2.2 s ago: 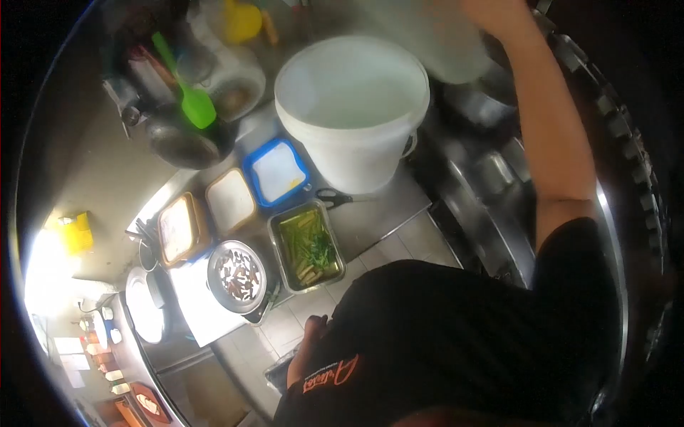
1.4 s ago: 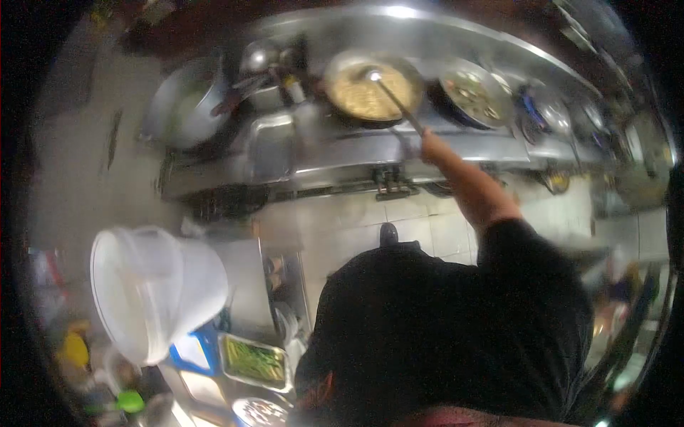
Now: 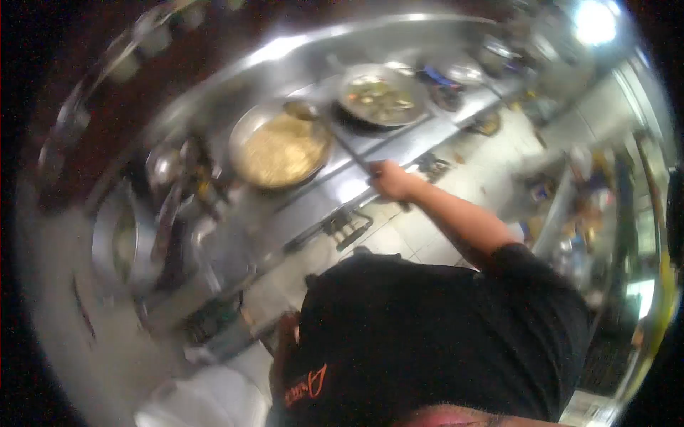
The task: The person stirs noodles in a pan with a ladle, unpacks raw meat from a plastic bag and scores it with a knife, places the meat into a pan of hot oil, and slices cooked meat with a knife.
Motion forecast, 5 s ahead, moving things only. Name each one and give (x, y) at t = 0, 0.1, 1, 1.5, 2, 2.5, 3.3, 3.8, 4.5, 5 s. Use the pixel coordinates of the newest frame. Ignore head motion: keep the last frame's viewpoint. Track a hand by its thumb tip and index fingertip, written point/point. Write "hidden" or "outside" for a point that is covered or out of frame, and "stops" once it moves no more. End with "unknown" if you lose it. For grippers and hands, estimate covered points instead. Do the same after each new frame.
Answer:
long metal ladle: (340, 142) (341, 157) (301, 137) (327, 117) (299, 142) (311, 148) (333, 133) (347, 130) (338, 121) (336, 162)
left hand: (302, 315)/(294, 317) (299, 312)/(291, 311) (292, 310)/(290, 312) (311, 324)/(310, 328) (306, 316)/(301, 319) (304, 322)/(302, 321) (301, 315)/(301, 323) (300, 315)/(295, 326) (305, 326)/(301, 333) (303, 319)/(303, 329)
right hand: (370, 184)/(371, 180) (361, 193)/(365, 191) (326, 166)/(327, 164) (367, 148)/(361, 140) (340, 161)/(339, 158) (368, 157)/(355, 150) (377, 154)/(377, 149) (407, 133)/(404, 132) (365, 152)/(373, 155) (373, 178)/(381, 180)

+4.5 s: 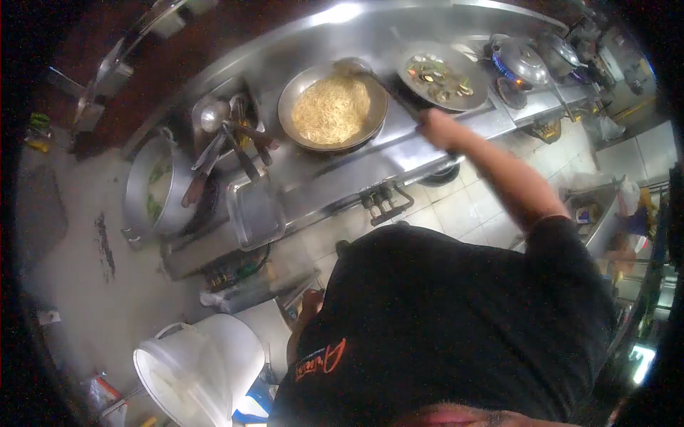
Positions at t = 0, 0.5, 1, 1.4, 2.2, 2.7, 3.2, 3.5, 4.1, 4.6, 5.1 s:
long metal ladle: (393, 94) (385, 136) (384, 134) (397, 137) (385, 137) (364, 124) (355, 132) (362, 144) (354, 136) (381, 137) (394, 140)
left hand: (323, 292)/(318, 298) (323, 285)/(321, 295) (323, 287)/(318, 296) (325, 283)/(322, 293) (323, 286)/(320, 296) (321, 283)/(315, 292) (338, 260)/(330, 257) (362, 243)/(361, 247) (357, 266)/(349, 267) (321, 268)/(317, 268) (315, 265)/(309, 263)
right hand: (415, 130)/(423, 135) (419, 159)/(427, 163) (424, 169)/(426, 168) (441, 169)/(443, 168) (411, 162)/(415, 170) (392, 168)/(396, 164) (388, 170)/(388, 148) (464, 214)/(470, 208) (405, 178)/(406, 169) (405, 189)/(406, 187) (399, 192)/(398, 191)

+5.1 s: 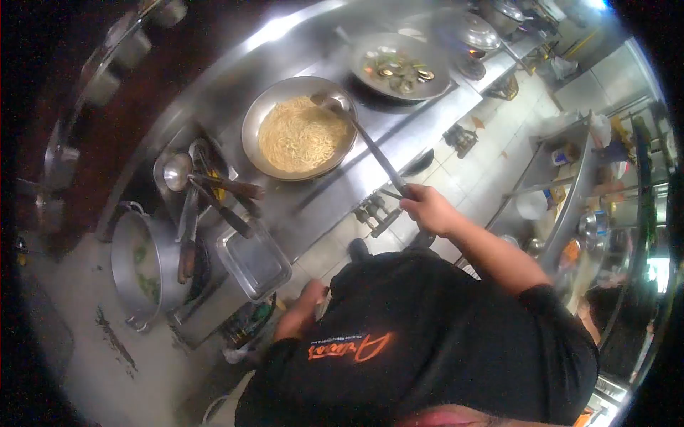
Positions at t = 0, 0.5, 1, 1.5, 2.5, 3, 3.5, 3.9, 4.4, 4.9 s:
long metal ladle: (373, 147) (380, 165) (337, 156) (310, 168) hidden hidden hidden hidden hidden hidden
left hand: (327, 291)/(320, 290) (330, 287)/(322, 292) (329, 283)/(325, 284) (365, 255)/(360, 259) (507, 129)/(498, 128) (555, 114)/(549, 112) (580, 104)/(575, 103) (599, 123)/(596, 123) stops
right hand: (404, 207)/(401, 205) (445, 220)/(440, 213) (391, 197)/(387, 180) (479, 193)/(480, 188) (543, 166)/(541, 170) (585, 136)/(581, 139) (603, 120)/(602, 121) (598, 125)/(597, 127) (598, 126)/(598, 129) (600, 121)/(600, 124)

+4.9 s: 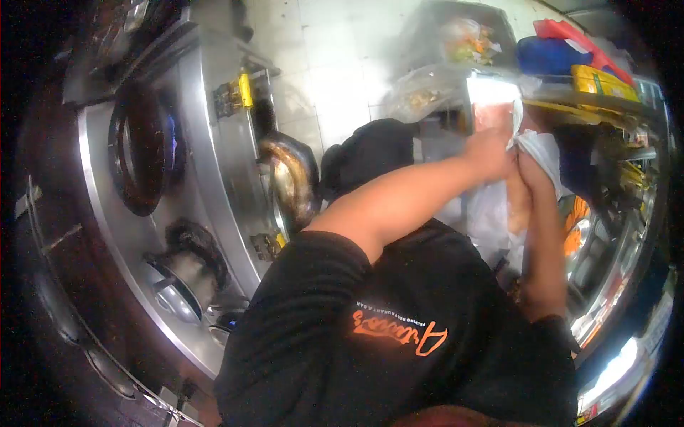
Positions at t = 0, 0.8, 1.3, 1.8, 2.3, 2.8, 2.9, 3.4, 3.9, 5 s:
white plastic bag: (508, 197) (509, 190) (507, 190) (518, 200) (513, 220) (503, 210) (508, 210) (480, 183) (507, 175) (482, 170)
large piece of raw pork: (518, 201) (526, 199) (529, 197) (531, 216) (559, 214) (547, 213) (547, 213) (532, 187) (548, 180) (519, 198)
left hand: (512, 155)/(505, 124) (517, 156)/(511, 131) (517, 145)/(512, 115) (537, 175)/(533, 177) (526, 238)/(541, 235) (493, 201)/(500, 211) (492, 188)/(500, 196) (468, 151)/(480, 150) (492, 190)/(499, 189) (493, 168)/(490, 166)
right hand: (522, 134)/(521, 145) (525, 129)/(522, 138) (527, 127)/(529, 126) (543, 148)/(548, 143) (558, 220)/(564, 221) (499, 255)/(495, 253) (548, 250)/(547, 249) (545, 210)/(551, 206) (571, 204)/(569, 211) (484, 198)/(496, 183)

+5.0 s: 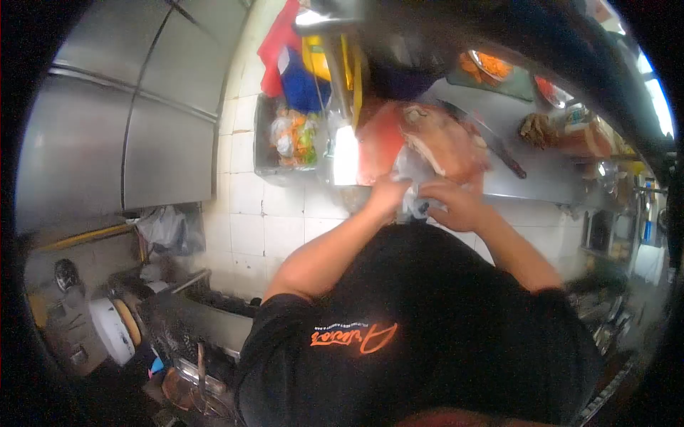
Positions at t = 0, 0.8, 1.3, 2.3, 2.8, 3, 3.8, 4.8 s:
white plastic bag: (413, 187) (291, 136) (280, 128) (307, 133) stops
large piece of raw pork: (444, 142) (444, 142) (444, 142) (452, 151) (456, 160) (453, 162) (452, 159) (434, 145)
long kitchen knife: (481, 136) (491, 128) (492, 132) (465, 175) (467, 184) (464, 183) (481, 177) (478, 137)
left hand: (411, 183)/(409, 179) (274, 118)/(251, 119) (278, 120)/(269, 115) (440, 131)/(432, 106) (488, 140)/(491, 130) (481, 140)/(484, 133) (493, 130)/(495, 108) (454, 102)/(440, 92)
right hand: (432, 212)/(421, 198) (502, 169)/(507, 161) (503, 168)/(505, 158) (482, 220)/(485, 214) (482, 219)/(481, 217) (477, 214)/(475, 214) (495, 210)/(495, 197) (507, 143)/(503, 141)

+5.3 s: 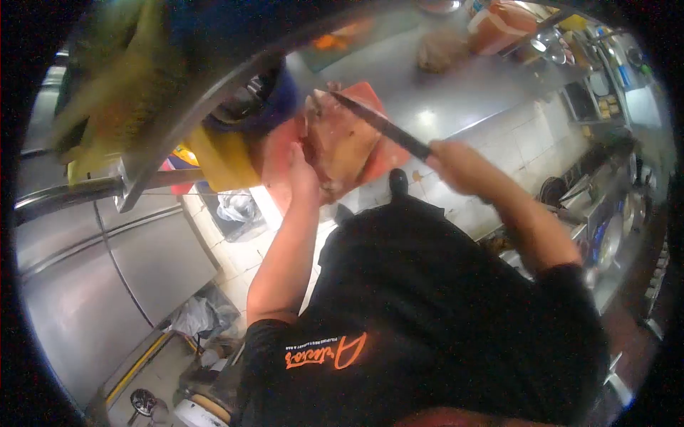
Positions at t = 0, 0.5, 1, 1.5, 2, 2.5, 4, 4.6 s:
large piece of raw pork: (341, 144) (362, 143) (372, 149) (369, 146) (368, 146) (367, 150) (374, 151) (366, 146)
long kitchen knife: (387, 128) (375, 158) (379, 167) (385, 156) (390, 149) (388, 147) (392, 126) (389, 122)
left hand: (293, 144)/(304, 137) (319, 110)/(320, 98) (382, 103)/(378, 77) (380, 82)/(370, 55) (398, 87)/(390, 57) (389, 86)/(380, 67) (398, 82)/(385, 64) (372, 68)/(361, 56)
right hand: (431, 159)/(435, 158) (415, 195)/(419, 195) (402, 197)/(403, 195) (419, 194)/(416, 183) (422, 186)/(424, 181) (414, 181)/(413, 173) (428, 155)/(426, 147) (424, 163)/(423, 161)

